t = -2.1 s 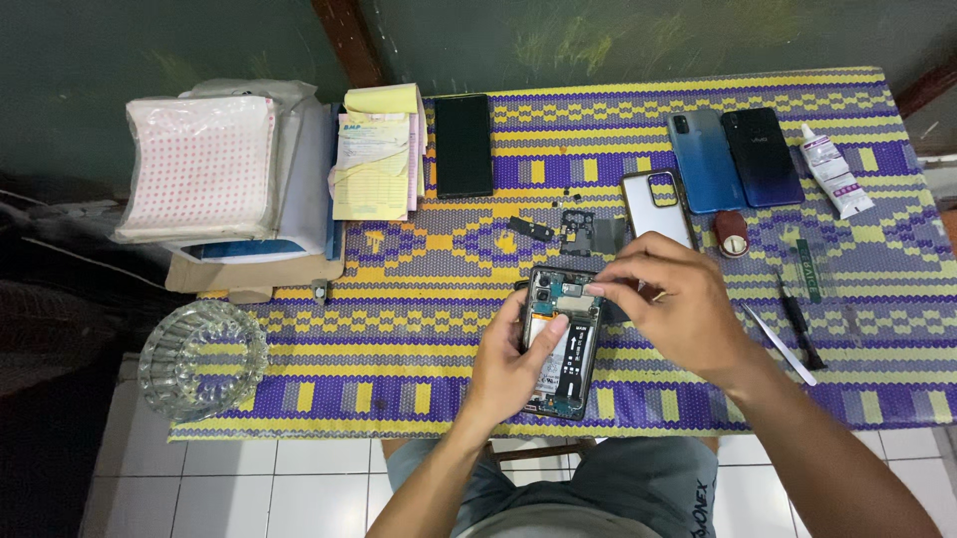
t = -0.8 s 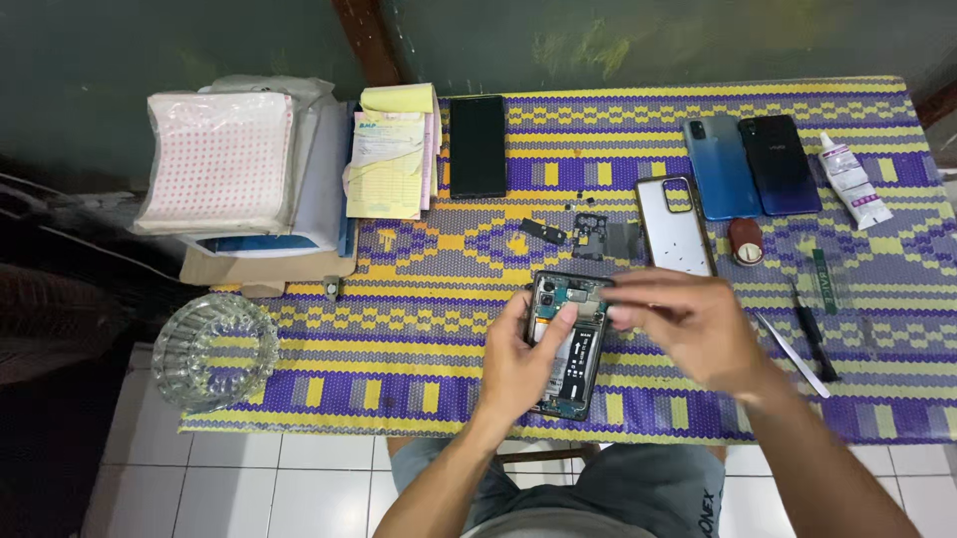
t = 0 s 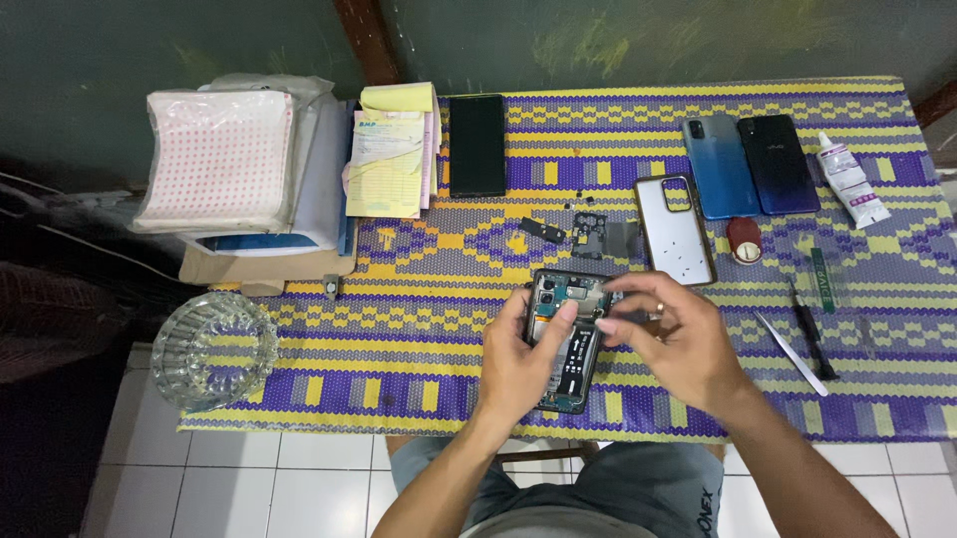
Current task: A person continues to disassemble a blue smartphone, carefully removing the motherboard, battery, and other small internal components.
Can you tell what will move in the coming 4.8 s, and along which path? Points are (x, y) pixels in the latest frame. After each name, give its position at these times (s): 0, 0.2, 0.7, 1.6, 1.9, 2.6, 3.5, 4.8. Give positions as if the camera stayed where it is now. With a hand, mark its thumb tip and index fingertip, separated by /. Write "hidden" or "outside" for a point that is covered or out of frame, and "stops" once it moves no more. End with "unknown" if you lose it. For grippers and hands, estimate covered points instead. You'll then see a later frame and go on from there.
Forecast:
opened smartphone with exposed internals: (565, 342) (566, 344) (567, 346) (580, 354) (586, 358) (589, 364) (579, 354) (576, 351)
left hand: (576, 314)/(564, 322) (580, 320)/(564, 326) (578, 323)/(563, 328) (555, 320)/(573, 341) (565, 321)/(578, 340) (565, 320)/(581, 340) (607, 367)/(580, 309) (601, 363)/(575, 306)
right hand: (611, 333)/(608, 296) (609, 331)/(619, 264) (605, 336)/(611, 282) (598, 314)/(597, 284) (581, 303)/(575, 291) (585, 299)/(576, 301) (606, 349)/(610, 292) (599, 343)/(599, 312)

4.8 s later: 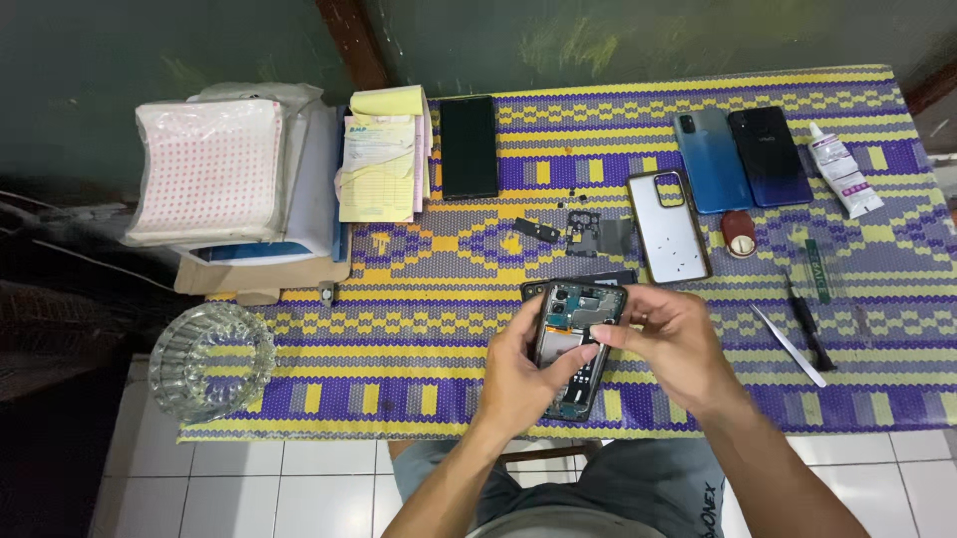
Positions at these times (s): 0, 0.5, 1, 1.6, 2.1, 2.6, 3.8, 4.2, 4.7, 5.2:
opened smartphone with exposed internals: (573, 350) (576, 344) (578, 346) (532, 361) (485, 341) (498, 339) (501, 348) (480, 342) (479, 344) (513, 351)
black precision screwdriver: (804, 320) (804, 320) (804, 320) (804, 320) (804, 319) (845, 306) (730, 345) (706, 331) (708, 340) (712, 348)
left hand: (598, 361)/(570, 304) (597, 354)/(568, 296) (603, 355)/(572, 300) (546, 363)/(525, 315) (486, 341)/(479, 310) (494, 340)/(467, 280) (507, 327)/(489, 295) (482, 319)/(455, 292) (481, 322)/(451, 296) (525, 340)/(501, 299)
right hand: (595, 340)/(594, 309) (582, 336)/(585, 303) (585, 335)/(587, 307) (669, 323)/(659, 316) (798, 327)/(807, 326) (847, 317)/(856, 299) (698, 349)/(711, 333) (702, 346)/(716, 330) (693, 342)/(701, 333) (697, 355)/(705, 340)

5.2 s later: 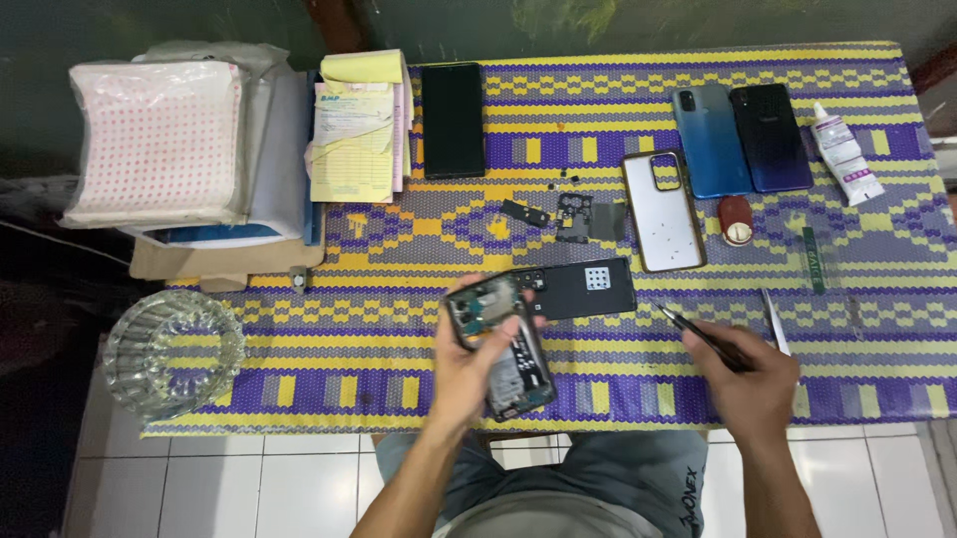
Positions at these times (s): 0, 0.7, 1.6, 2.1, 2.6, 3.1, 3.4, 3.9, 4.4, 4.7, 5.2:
opened smartphone with exposed internals: (501, 345) (547, 371) (552, 371) (551, 371) (550, 368) (546, 364) (546, 365) (547, 367) (564, 381) stops
black precision screwdriver: (707, 339) (625, 385) (620, 374) (617, 371) (616, 369) (611, 371) (597, 366) (592, 366) (606, 360) (595, 343) (593, 342)
left hand: (514, 334)/(489, 289) (574, 366)/(564, 300) (567, 350)/(570, 307) (564, 341)/(570, 307) (562, 340)/(568, 306) (563, 340)/(565, 300) (583, 368)/(567, 301) (577, 352)/(569, 302) (594, 367)/(588, 315) stops
right hand: (692, 347)/(700, 331) (609, 387)/(620, 370) (598, 378)/(611, 361) (597, 375)/(608, 357) (598, 372)/(610, 354) (598, 373)/(603, 352) (597, 371)/(595, 350) (596, 368)/(578, 345) (605, 370)/(602, 358) (596, 365)/(605, 362) (603, 366)/(596, 357)

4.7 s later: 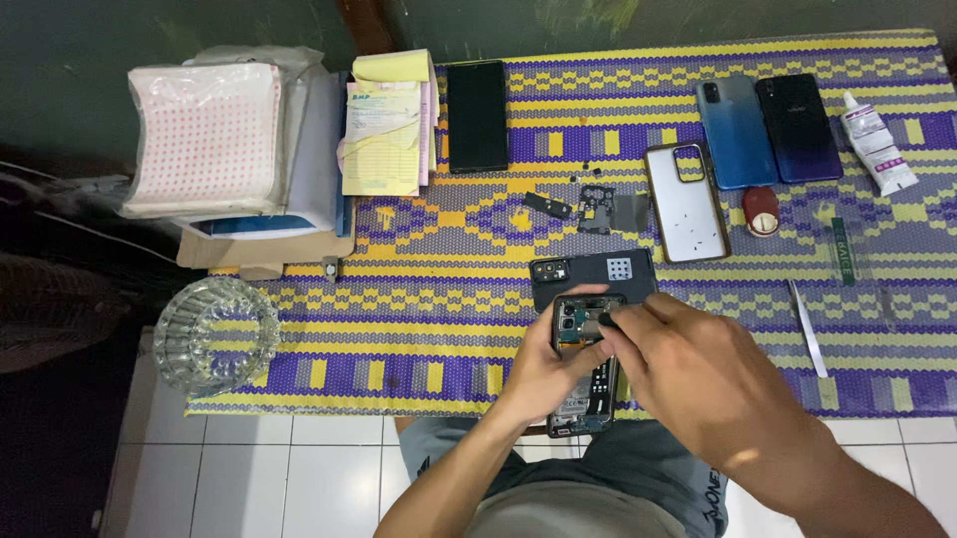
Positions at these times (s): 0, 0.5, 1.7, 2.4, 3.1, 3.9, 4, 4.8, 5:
opened smartphone with exposed internals: (585, 365) (585, 369) (590, 407) (594, 391) (586, 385) (586, 380) (585, 380) (575, 368) (573, 367)
black precision screwdriver: (613, 323) (611, 321) (671, 375) (671, 354) (661, 361) (649, 360) (648, 360) (619, 345) (614, 344)
left hand: (613, 347)/(605, 299) (613, 349)/(605, 299) (633, 402)/(622, 338) (626, 380)/(626, 329) (615, 366)/(614, 317) (605, 370)/(609, 313) (608, 372)/(612, 312) (589, 334)/(594, 294) (581, 335)/(592, 292)
right hand: (615, 347)/(624, 345) (622, 348)/(615, 340) (641, 388)/(607, 360) (639, 364)/(606, 348) (626, 377)/(597, 359) (619, 370)/(591, 351) (615, 369)/(591, 350) (657, 370)/(605, 354) (612, 383)/(610, 338)

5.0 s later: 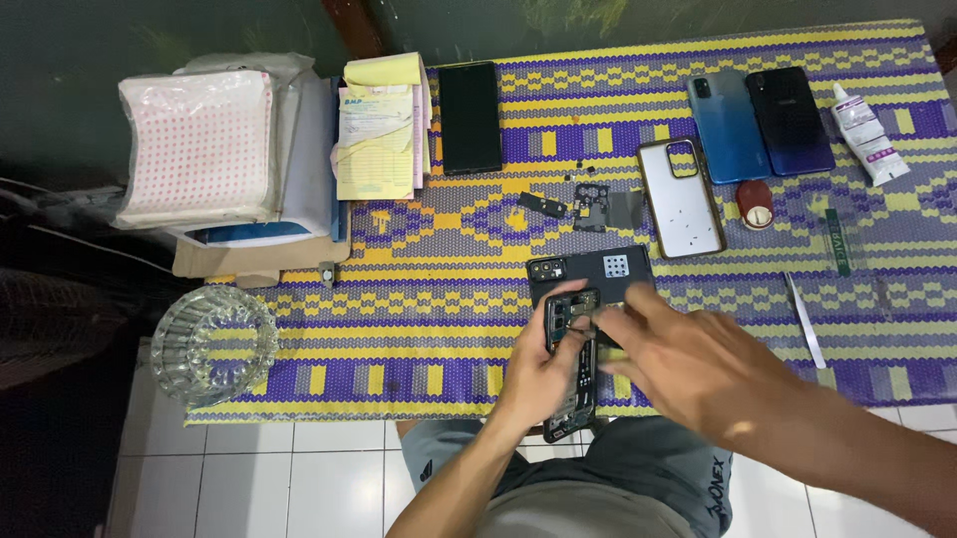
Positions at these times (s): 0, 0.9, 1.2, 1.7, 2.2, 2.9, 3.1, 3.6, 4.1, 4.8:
opened smartphone with exposed internals: (570, 365) (574, 362) (578, 364) (580, 365) (578, 363) (582, 362) (582, 362) (578, 362) (533, 370) (530, 360)
black precision screwdriver: (610, 341) (615, 336) (614, 339) (616, 339) (614, 338) (617, 337) (615, 337) (612, 333) (608, 220) (681, 266)
black motherboard cover with graphite flap: (607, 208) (607, 208) (607, 208) (607, 208) (607, 208) (607, 208) (607, 208) (607, 208) (592, 209) (587, 279)
left hand: (577, 333)/(586, 290) (588, 335)/(593, 291) (591, 338)/(596, 291) (601, 338)/(600, 293) (598, 336)/(597, 291) (595, 338)/(600, 286) (598, 335)/(597, 285) (592, 334)/(592, 288) (550, 342)/(549, 301) (561, 354)/(542, 293)
right hand: (609, 380)/(606, 335) (656, 363)/(631, 347) (624, 384)/(611, 338) (642, 373)/(632, 349) (637, 363)/(620, 338) (659, 360)/(643, 354) (663, 358)/(625, 340) (647, 357)/(638, 356) (583, 243)/(583, 205) (622, 269)/(616, 273)

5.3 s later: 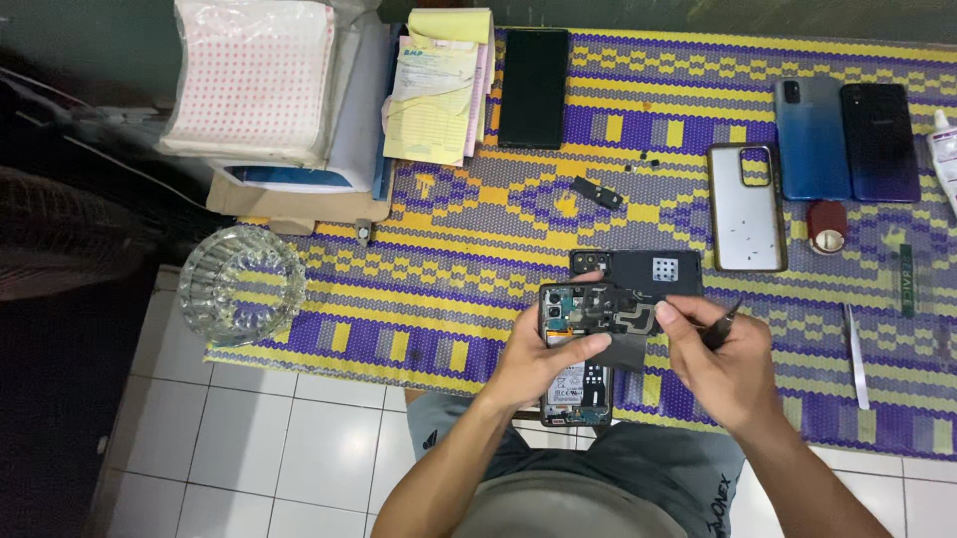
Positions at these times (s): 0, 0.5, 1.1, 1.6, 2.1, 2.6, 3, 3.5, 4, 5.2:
opened smartphone with exposed internals: (576, 354) (575, 354) (533, 360) (510, 365) (517, 366) (550, 354) (600, 366) (585, 354) (589, 352) (605, 349)
black precision screwdriver: (719, 329) (720, 328) (675, 320) (602, 213) (584, 207) (613, 251) (644, 298) (697, 379) (646, 371) (646, 351)
black motherboard cover with graphite flap: (618, 321) (620, 324) (584, 324) (533, 238) (514, 244) stops
left hand: (613, 353)/(600, 291) (603, 347)/(600, 288) (557, 349)/(555, 294) (547, 359)/(531, 295) (553, 361)/(542, 300) (575, 349)/(566, 291) (628, 360)/(626, 299) (610, 338)/(611, 284) (613, 326)/(616, 285) (633, 332)/(629, 283)
right hand: (667, 322)/(657, 318) (670, 317)/(659, 317) (629, 317)/(620, 311) (565, 225)/(564, 223) (549, 231)/(556, 220) (669, 453)/(674, 477) unknown

